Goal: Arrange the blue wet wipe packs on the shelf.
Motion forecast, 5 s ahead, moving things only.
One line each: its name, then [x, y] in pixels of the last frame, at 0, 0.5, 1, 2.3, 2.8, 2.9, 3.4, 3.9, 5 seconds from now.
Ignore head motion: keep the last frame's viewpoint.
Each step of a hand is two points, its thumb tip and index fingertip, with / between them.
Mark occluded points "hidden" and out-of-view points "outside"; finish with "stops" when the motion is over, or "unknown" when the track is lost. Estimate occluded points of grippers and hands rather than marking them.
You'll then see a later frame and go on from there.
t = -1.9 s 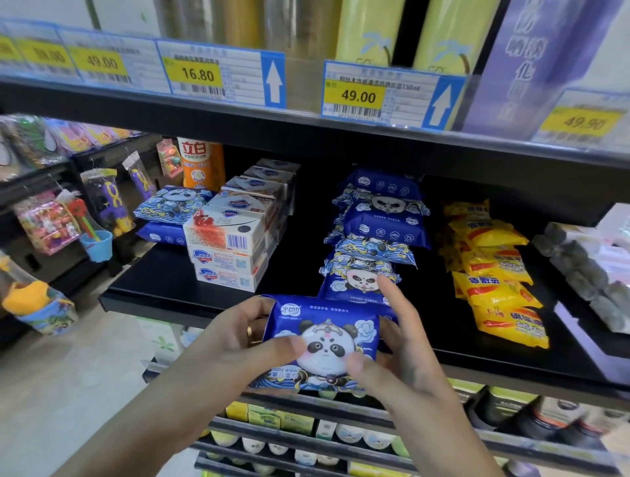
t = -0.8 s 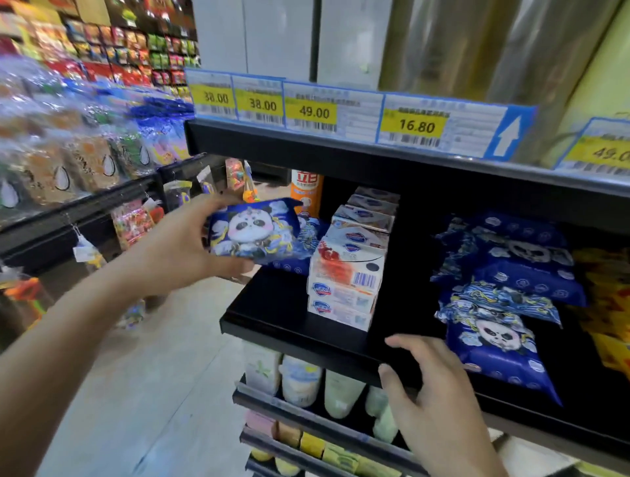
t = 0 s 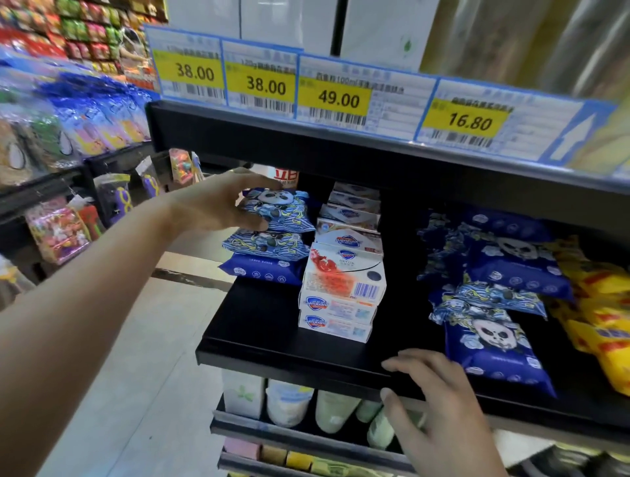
blue panda wet wipe pack: [493, 342] [493, 342] [497, 345] [598, 392] [620, 436] [611, 435] [568, 403] [564, 420] [582, 436]
left hand: [265, 226]/[280, 186] [331, 331]/[344, 311] [418, 398]/[416, 376] [592, 416]/[546, 343] [567, 458]/[576, 392] [553, 456]/[568, 394] [452, 376]/[458, 359] [576, 431]/[529, 382] [545, 459]/[525, 384]
right hand: [388, 401]/[385, 376] [429, 390]/[423, 381] [498, 389]/[507, 321] outside/[602, 385] outside/[558, 393] outside/[581, 397] outside/[608, 379] outside/[576, 371] [629, 430]/[535, 399]

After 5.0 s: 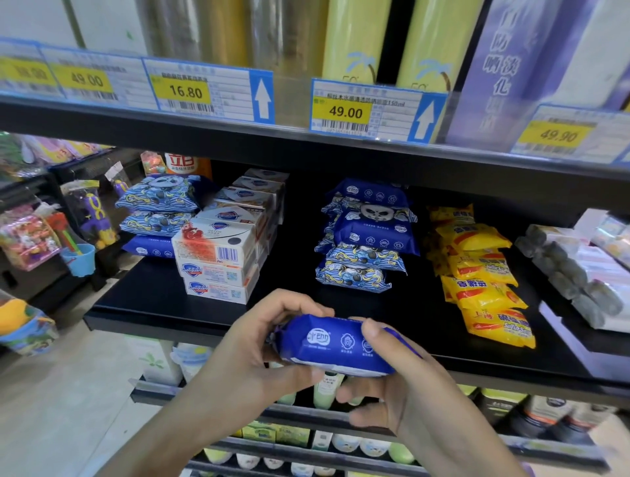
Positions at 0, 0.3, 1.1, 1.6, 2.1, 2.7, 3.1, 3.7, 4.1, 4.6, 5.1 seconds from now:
blue panda wet wipe pack: [340, 345] [344, 339] [329, 336] [314, 337] [227, 339] [110, 273] [150, 264] [140, 263] stops
blue panda wet wipe pack: [375, 225] [375, 225] [375, 225] [375, 225] [375, 225] [375, 225] [375, 225] [375, 225] [375, 225] [373, 227] [376, 239]
left hand: [323, 369]/[319, 313] [299, 362]/[310, 297] [326, 344]/[316, 318] [303, 361]/[280, 277] [216, 383]/[219, 306] [95, 302]/[110, 242] [137, 278]/[157, 239] [141, 300]/[149, 269] [294, 320]/[309, 298] [310, 326]/[316, 314] [309, 307]/[316, 303]
right hand: [350, 330]/[332, 326] [359, 351]/[354, 317] [343, 373]/[380, 284] [327, 344]/[336, 317] [274, 331]/[269, 309] [300, 323]/[307, 319] [297, 322]/[305, 317] [299, 325]/[306, 317] [341, 303]/[342, 287] [375, 250]/[387, 206] [382, 262]/[393, 222]

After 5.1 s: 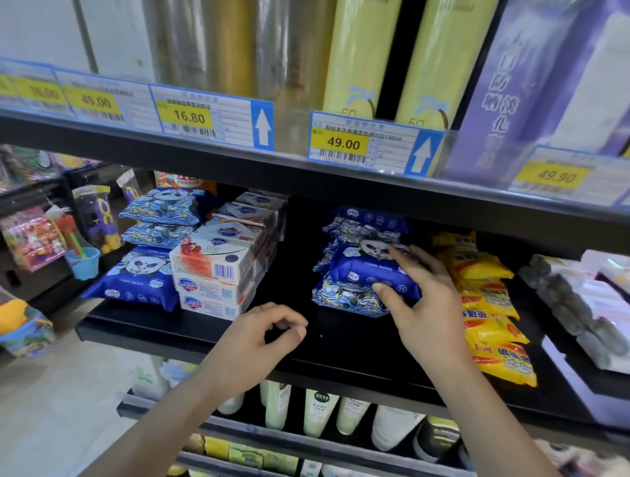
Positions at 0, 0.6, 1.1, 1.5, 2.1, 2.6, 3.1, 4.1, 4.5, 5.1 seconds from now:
blue panda wet wipe pack: [374, 264] [332, 324] [324, 330] [324, 345] [328, 345] [318, 358] [316, 349] [332, 358] [317, 361] [301, 362]
left hand: [302, 330]/[309, 326] [320, 319]/[316, 309] [305, 347]/[304, 300] [310, 365]/[311, 316] [294, 336]/[284, 298] [312, 343]/[317, 342] [308, 355]/[302, 316] [304, 403]/[301, 308] [282, 331]/[287, 323] [293, 361]/[292, 331]
right hand: [379, 287]/[391, 248] [337, 362]/[351, 305] [385, 317]/[370, 318] [355, 320]/[328, 331] [344, 357]/[350, 321] [323, 397]/[333, 340] [342, 384]/[387, 298] [346, 358]/[340, 336] [332, 385]/[351, 319] [316, 401]/[355, 314]

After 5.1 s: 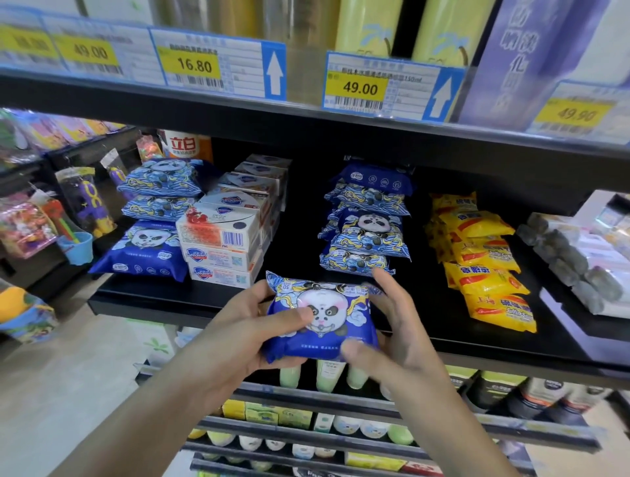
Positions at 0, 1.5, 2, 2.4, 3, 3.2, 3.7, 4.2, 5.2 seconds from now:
blue panda wet wipe pack: [320, 318] [136, 224] [142, 222] stops
blue panda wet wipe pack: [375, 178] [375, 178] [375, 178] [375, 178] [377, 179] [374, 178] [375, 175] [344, 274] [333, 300]
left hand: [312, 317]/[306, 292] [131, 242]/[134, 187] [137, 238]/[147, 198] [164, 240]/[170, 209] [318, 312]/[323, 301] [318, 312]/[320, 296] [319, 313]/[319, 297] [304, 238]/[320, 261] [320, 316]/[313, 276]
right hand: [341, 349]/[370, 270] [285, 312]/[289, 292] [287, 311]/[288, 293] [312, 289]/[310, 274] [380, 188]/[404, 176] [373, 186]/[387, 190] [377, 181]/[395, 177] [349, 302]/[359, 259] [386, 290]/[369, 283]

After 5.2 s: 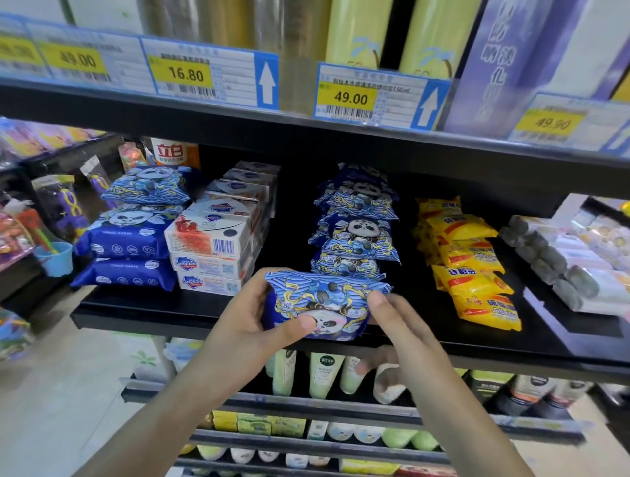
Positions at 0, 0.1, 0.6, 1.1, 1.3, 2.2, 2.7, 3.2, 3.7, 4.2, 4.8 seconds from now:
blue panda wet wipe pack: [326, 305] [330, 309] [335, 320] [320, 333] [320, 331] [322, 313] [330, 322] [325, 330] [318, 322] [269, 325] [99, 202]
left hand: [314, 321]/[306, 282] [319, 327]/[309, 285] [283, 340]/[298, 281] [319, 312]/[319, 322] [315, 327]/[314, 325] [313, 339]/[308, 290] [296, 342]/[307, 287] [318, 327]/[320, 323] [305, 326]/[298, 296] [266, 371]/[268, 278] [98, 236]/[99, 169]
right hand: [379, 293]/[361, 287] [365, 291]/[337, 300] [343, 313]/[343, 292] [321, 358]/[334, 289] [319, 365]/[345, 280] [359, 294]/[325, 302] [334, 326]/[336, 296] [330, 345]/[352, 282] [345, 322]/[346, 284] [284, 310]/[276, 293] [314, 291]/[314, 284]

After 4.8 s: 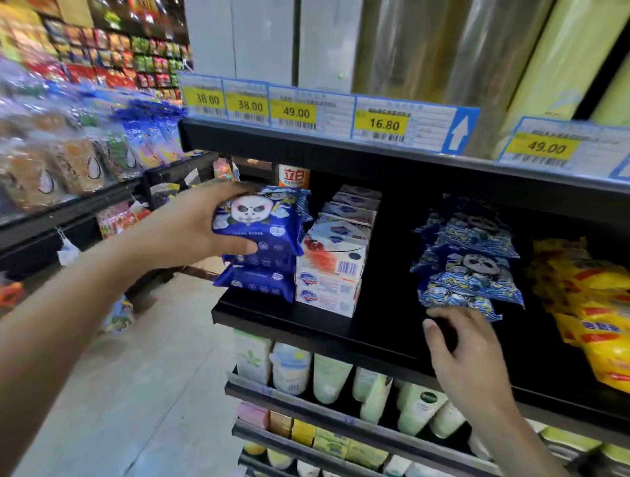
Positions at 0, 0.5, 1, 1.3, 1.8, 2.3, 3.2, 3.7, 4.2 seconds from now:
blue panda wet wipe pack: [256, 220] [266, 222] [275, 223] stops
blue panda wet wipe pack: [479, 275] [479, 275] [479, 275] [479, 275] [475, 273] [477, 301] [461, 319] [461, 338] [465, 338]
left hand: [255, 249]/[258, 192] [261, 238]/[278, 200] [302, 255]/[320, 207] [424, 335]/[440, 304] [435, 344]/[430, 322] [438, 279]/[430, 292] [455, 337]/[447, 292] [455, 364]/[453, 309] [436, 292]/[427, 300]
right hand: [430, 324]/[427, 316] [427, 329]/[423, 322] [434, 327]/[431, 319] [470, 313]/[480, 295] [472, 293]/[486, 254] [474, 334]/[493, 288] [536, 306]/[480, 309] [488, 335]/[450, 330] [480, 364]/[475, 314]

